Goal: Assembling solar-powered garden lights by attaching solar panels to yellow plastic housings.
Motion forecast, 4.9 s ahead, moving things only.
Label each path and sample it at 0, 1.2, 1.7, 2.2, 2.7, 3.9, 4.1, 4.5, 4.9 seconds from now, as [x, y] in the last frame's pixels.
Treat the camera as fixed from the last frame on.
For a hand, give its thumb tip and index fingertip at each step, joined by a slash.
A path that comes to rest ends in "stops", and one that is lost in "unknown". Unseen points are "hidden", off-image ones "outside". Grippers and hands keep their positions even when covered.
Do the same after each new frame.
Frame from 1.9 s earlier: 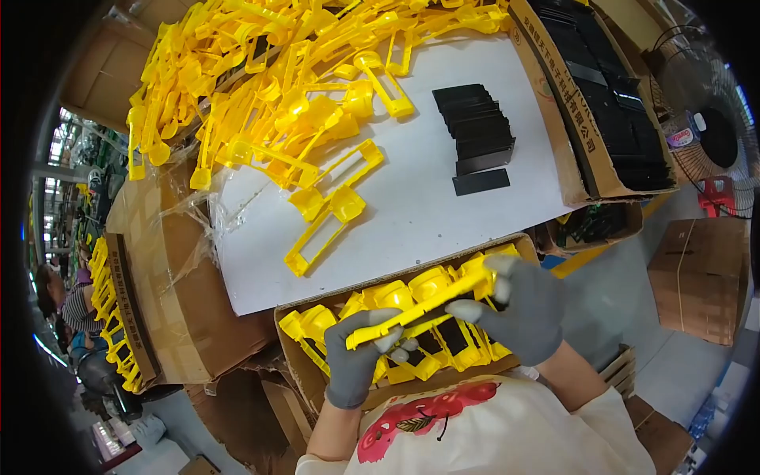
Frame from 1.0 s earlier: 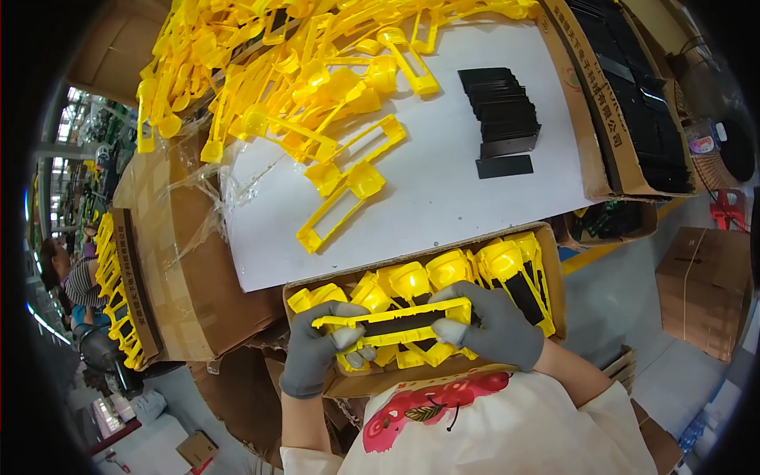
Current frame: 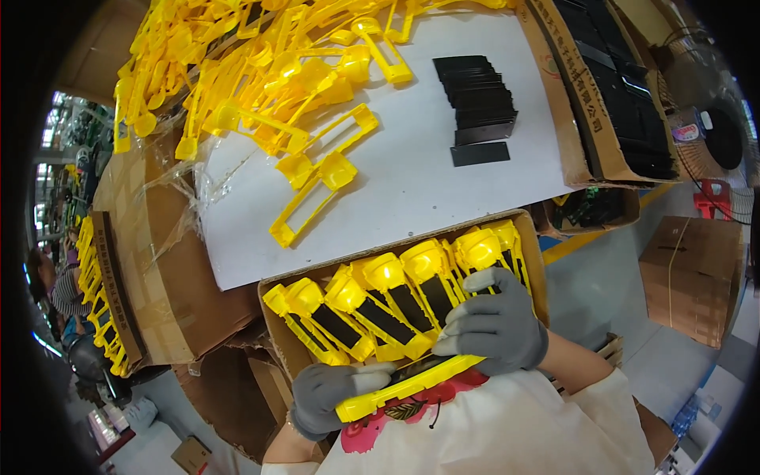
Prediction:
yellow plastic housing: [312, 199] [329, 177] [299, 217] [392, 261] [401, 279] [295, 331] [295, 331] [295, 331] hidden
black solar panel: hidden [482, 137] [487, 161] [414, 267] [407, 289] [299, 340] hidden hidden hidden
yellow plastic housing: [329, 144] [329, 144] [329, 144] [329, 144] [329, 144] [329, 144] [329, 144] [324, 157] [350, 212]
left hand: [380, 395]/[380, 376] [330, 183]/[360, 158] [269, 231]/[275, 216] [354, 287]/[363, 265] [372, 299]/[372, 282] [264, 310]/[257, 277] [277, 185]/[260, 167] [287, 185]/[287, 180] [307, 248]/[311, 224]
right hand: [452, 346]/[446, 345] [499, 162]/[499, 146] [506, 178]/[515, 170] [432, 268]/[441, 253] [443, 268]/[468, 221] [464, 243]/[465, 210] [504, 167]/[507, 152] [488, 166]/[489, 142] [476, 169]/[482, 153]

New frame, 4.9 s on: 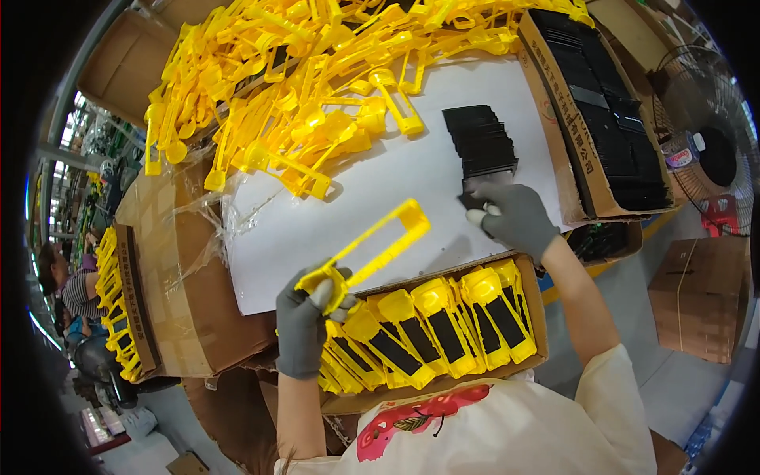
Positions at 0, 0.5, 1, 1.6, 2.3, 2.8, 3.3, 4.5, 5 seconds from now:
yellow plastic housing: [366, 253] [405, 300] [407, 309] [408, 337] [307, 370] [304, 361] stops
black solar panel: [484, 190] [432, 304] [421, 318] [413, 341] [311, 374] [311, 365] stops
yellow plastic housing: [287, 171] [287, 171] [287, 171] [287, 171] [287, 171] [286, 176] [334, 244] [405, 298] [415, 321]
black solar panel: hidden hidden hidden hidden hidden [483, 178] [490, 192] [420, 308] [419, 330]
left hand: [327, 282]/[331, 261] [372, 331]/[375, 310] [376, 336]/[381, 316] [388, 349]/[389, 329] [285, 365]/[282, 341] [267, 197]/[278, 157] [296, 271]/[300, 243] [375, 325]/[382, 304] [392, 338]/[395, 318]
right hand: [479, 213]/[484, 198] [447, 309]/[438, 288] [436, 309]/[440, 296] [446, 324]/[448, 302] [437, 330]/[442, 305] [501, 193]/[498, 178] [503, 212]/[504, 187] [438, 304]/[442, 292] [448, 302]/[475, 268]

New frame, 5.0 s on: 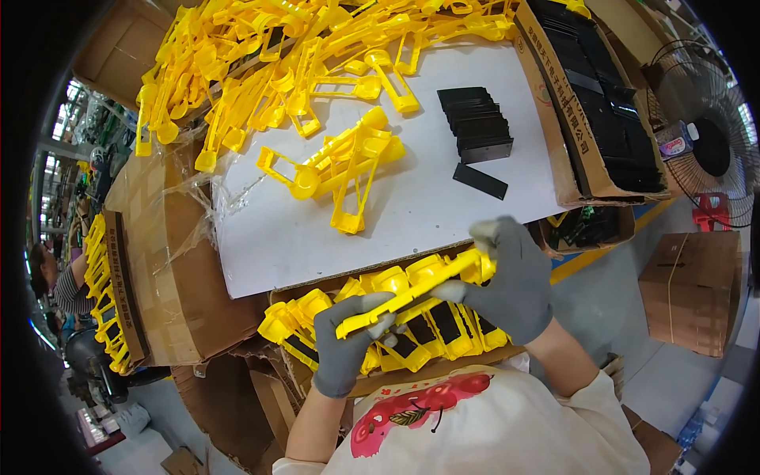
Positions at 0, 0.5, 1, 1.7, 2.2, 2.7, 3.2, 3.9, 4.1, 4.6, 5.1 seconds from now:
yellow plastic housing: [413, 297] [394, 342] [315, 334] [327, 324] stops
black solar panel: [418, 305] [398, 347] [370, 341] [331, 330] stops
yellow plastic housing: [289, 173] [289, 173] [289, 173] [259, 170] [320, 234] [392, 270] [409, 274] [401, 350] [358, 349] [369, 340] [369, 340]
black solar panel: [480, 180] [480, 180] [480, 180] [477, 177] [477, 192] [422, 271] [422, 281] [408, 354] [366, 345] stops
yellow plastic housing: hidden hidden hidden hidden hidden hidden hidden [351, 146] [351, 146] [351, 146] [352, 166]
left hand: [389, 315]/[392, 295] [379, 352]/[376, 339] [306, 347]/[294, 314] [258, 177]/[257, 160] [291, 267]/[298, 251] [364, 307]/[367, 281] [386, 308]/[389, 285] [385, 358]/[379, 335] [343, 334]/[321, 279] [336, 192]/[346, 146] [341, 167]/[365, 140]
right hand: [448, 276]/[474, 242] [427, 339]/[440, 326] [447, 294]/[449, 270] [473, 191]/[484, 170] [481, 185]/[488, 176] [443, 264]/[440, 256] [434, 274]/[443, 264] [435, 347]/[448, 330] [428, 387]/[436, 362] [499, 172]/[497, 165] [489, 183]/[487, 161]

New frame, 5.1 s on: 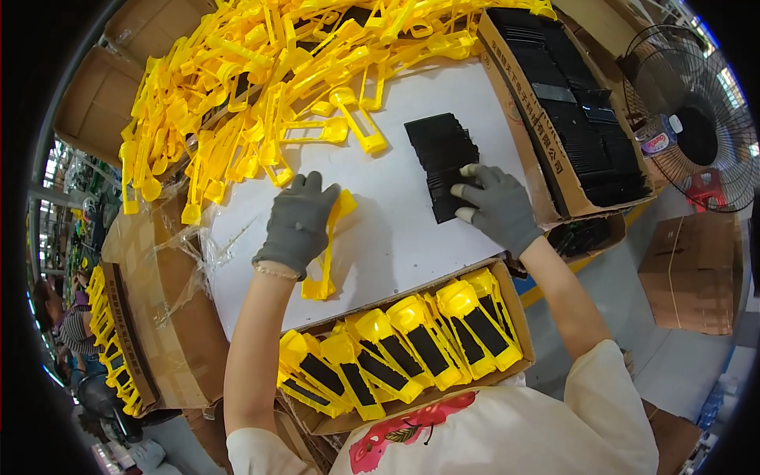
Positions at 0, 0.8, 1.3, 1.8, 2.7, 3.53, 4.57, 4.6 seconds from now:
yellow plastic housing: [327, 214] [367, 310] [386, 327] [389, 358] [374, 352] stops
black solar panel: [454, 199] [414, 318] [402, 333] [396, 363] [379, 361] stops
yellow plastic housing: hidden [299, 231] [299, 231] [299, 231] [314, 219] [228, 196] [385, 321] [384, 324]
black solar panel: hidden [458, 210] [458, 210] [458, 210] [458, 210] [460, 212] [401, 330] [401, 330]
left hand: [315, 217]/[335, 189] [332, 339]/[340, 316] [360, 356]/[364, 333] [365, 370]/[364, 353] [327, 223]/[319, 183] [193, 235]/[197, 218] [372, 346]/[374, 324] [370, 348]/[372, 326]
right hand: [465, 213]/[461, 192] [432, 318]/[423, 310] [416, 333]/[412, 317] [427, 350]/[426, 325] [452, 264]/[459, 251] [476, 215]/[483, 200] [415, 326]/[430, 304] [417, 326]/[435, 298]

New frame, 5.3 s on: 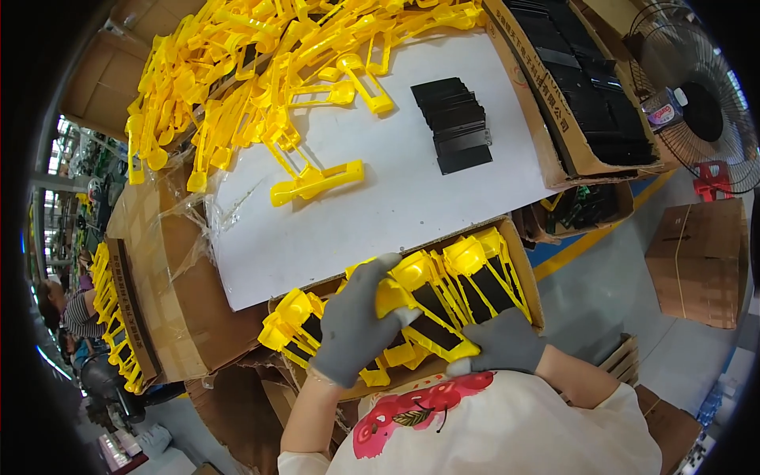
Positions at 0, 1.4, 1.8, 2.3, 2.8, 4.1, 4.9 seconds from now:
black solar panel: [432, 329] [417, 330] stops
yellow plastic housing: [317, 183] [293, 146] [310, 225] [437, 274] [432, 279] [445, 277] [504, 282]
black solar panel: [464, 159] [456, 163] [470, 161] [449, 227] [477, 302] [463, 282] [509, 288]
yellow plastic housing: [299, 169] [299, 174] [289, 208] [299, 207] stops
left hand: [410, 314]/[391, 263] [294, 198]/[293, 191] [290, 254]/[307, 232] [424, 313]/[419, 288] [393, 302]/[396, 282] [412, 303]/[415, 283] [469, 280]/[463, 230]
right hand: [451, 369]/[471, 344] [454, 180]/[445, 160] [459, 175]/[458, 164] [496, 197]/[483, 190] [505, 273]/[505, 254] [464, 280]/[482, 253] [494, 327]/[513, 317]

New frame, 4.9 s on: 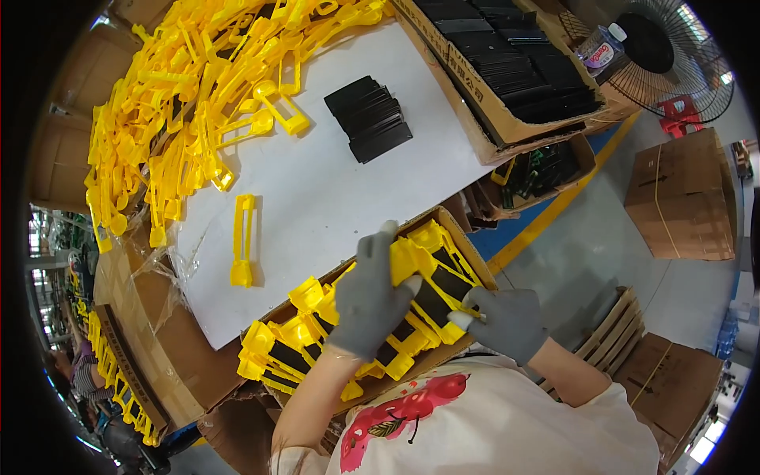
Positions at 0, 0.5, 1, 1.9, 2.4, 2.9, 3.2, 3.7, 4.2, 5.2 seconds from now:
yellow plastic housing: [437, 279] [437, 280] [407, 286] [407, 286] hidden hidden hidden hidden hidden hidden
black solar panel: [449, 283] [441, 293] [425, 290] [425, 290] hidden hidden hidden hidden hidden hidden
yellow plastic housing: [243, 240] [243, 240] [249, 244] [336, 262] [364, 277] [384, 295] [424, 310] [422, 292] stops
black solar panel: hidden hidden hidden [385, 249] [377, 281] [390, 303] [429, 317] [429, 303] stops
bunch of yellow plastic housings: hidden hidden hidden hidden hidden hidden hidden [261, 72] [263, 70] [239, 201]
left hand: [414, 279]/[395, 230] [435, 267]/[425, 238] [244, 279]/[232, 267] [299, 299]/[301, 276] [331, 311]/[333, 289] [360, 318]/[363, 300] [405, 312]/[403, 294] [333, 174]/[311, 145] [278, 63]/[254, 40] [229, 186]/[220, 152]
right hand: [454, 321]/[474, 306] [462, 286]/[466, 273] [421, 170]/[415, 156] [387, 245]/[382, 225] [382, 281]/[387, 270] [423, 293]/[421, 248] [455, 320]/[471, 308] [448, 260]/[453, 238] [403, 218]/[405, 201] [396, 167]/[392, 150]

